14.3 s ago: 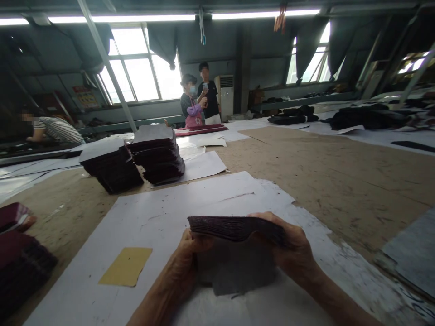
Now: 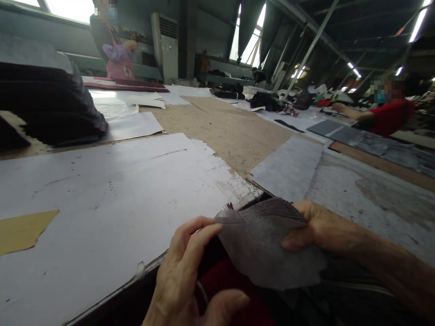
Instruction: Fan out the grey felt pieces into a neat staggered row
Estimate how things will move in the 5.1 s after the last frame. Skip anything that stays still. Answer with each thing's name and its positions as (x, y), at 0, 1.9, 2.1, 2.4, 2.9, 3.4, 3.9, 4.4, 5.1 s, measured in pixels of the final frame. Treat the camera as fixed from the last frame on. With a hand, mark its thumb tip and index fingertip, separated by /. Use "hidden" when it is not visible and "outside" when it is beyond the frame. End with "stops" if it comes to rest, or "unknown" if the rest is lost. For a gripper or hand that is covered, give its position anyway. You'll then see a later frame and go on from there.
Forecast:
stack of grey felt pieces: (269, 244) hidden (238, 267) (273, 233) (216, 212) (153, 193) (143, 164) (153, 165) (146, 172)

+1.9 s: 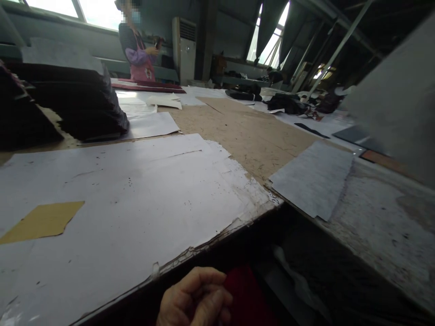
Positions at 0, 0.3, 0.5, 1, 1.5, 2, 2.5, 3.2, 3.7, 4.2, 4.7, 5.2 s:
stack of grey felt pieces: hidden (255, 284) (302, 253) (237, 222) (173, 196) (162, 164) (171, 166) (164, 173) (169, 180) (164, 185) (169, 183) (166, 178)

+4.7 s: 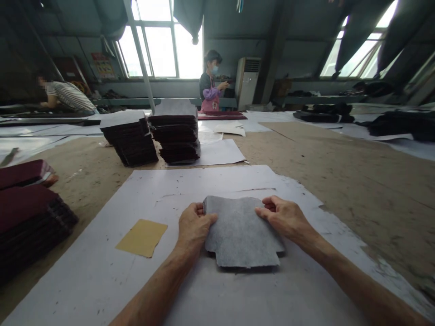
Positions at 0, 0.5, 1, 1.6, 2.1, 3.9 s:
stack of grey felt pieces: (241, 231) (246, 231) (249, 231) (253, 234) (248, 234) (251, 231)
left hand: (219, 215)/(211, 206) (222, 216)/(214, 197) (225, 218)/(229, 207) (228, 232)/(230, 211) (234, 220)/(229, 212) (234, 217)/(229, 209)
right hand: (259, 209)/(261, 205) (269, 207)/(261, 197) (272, 210)/(276, 197) (274, 203)/(267, 196) (271, 210)/(262, 197) unknown

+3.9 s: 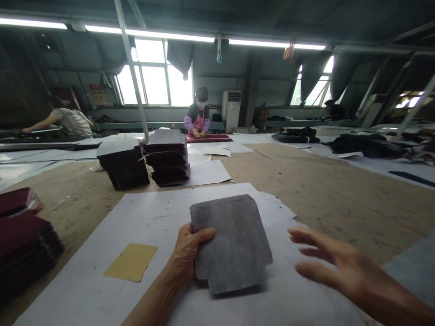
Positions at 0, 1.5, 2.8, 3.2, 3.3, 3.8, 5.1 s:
stack of grey felt pieces: (231, 243) (230, 238) (232, 241) (233, 243) (231, 248) (232, 248) (234, 252)

